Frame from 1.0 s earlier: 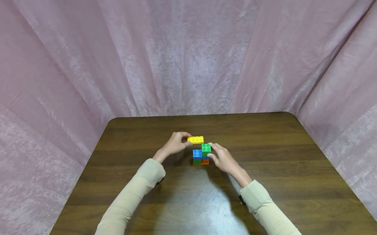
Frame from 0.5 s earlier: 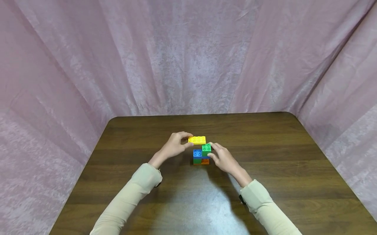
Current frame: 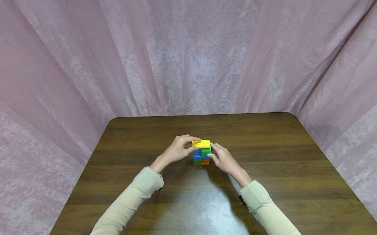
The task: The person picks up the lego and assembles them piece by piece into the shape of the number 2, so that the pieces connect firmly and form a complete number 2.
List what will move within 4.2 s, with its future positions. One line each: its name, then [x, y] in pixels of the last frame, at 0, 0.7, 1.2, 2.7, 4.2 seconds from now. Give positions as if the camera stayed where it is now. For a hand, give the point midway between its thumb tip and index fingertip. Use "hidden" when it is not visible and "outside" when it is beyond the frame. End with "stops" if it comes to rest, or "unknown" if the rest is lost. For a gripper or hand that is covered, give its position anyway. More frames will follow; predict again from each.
left hand: [198, 144] [200, 147] [200, 148] [199, 147] [197, 155]

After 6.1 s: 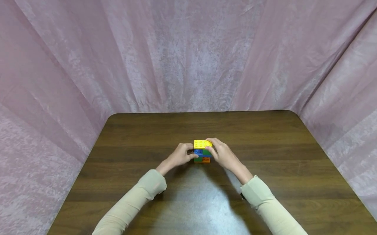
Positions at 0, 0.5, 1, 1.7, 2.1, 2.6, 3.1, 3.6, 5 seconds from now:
yellow flat lego piece: [203, 144] [203, 144] [203, 145] [203, 134] [202, 127] [205, 124] [205, 127] [205, 126] [203, 131]
green, blue and orange lego stack: [203, 155] [202, 156] [203, 156] [201, 148] [201, 144] [204, 141] [205, 143] [205, 141] [204, 145]
left hand: [197, 153] [198, 152] [197, 153] [196, 143] [194, 139] [196, 147] [198, 149] [197, 147] [197, 151]
right hand: [203, 144] [203, 144] [203, 143] [205, 132] [204, 125] [208, 122] [210, 122] [209, 126] [206, 137]

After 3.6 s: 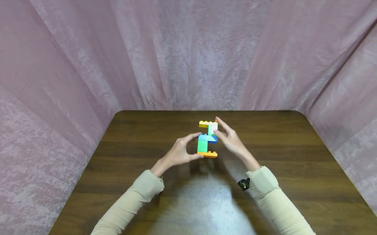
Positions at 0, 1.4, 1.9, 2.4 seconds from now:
yellow flat lego piece: [208, 124] [206, 130] [206, 131] [206, 135]
green, blue and orange lego stack: [208, 139] [207, 143] [206, 143] [205, 146]
right hand: [212, 124] [209, 135] [209, 136] [208, 139]

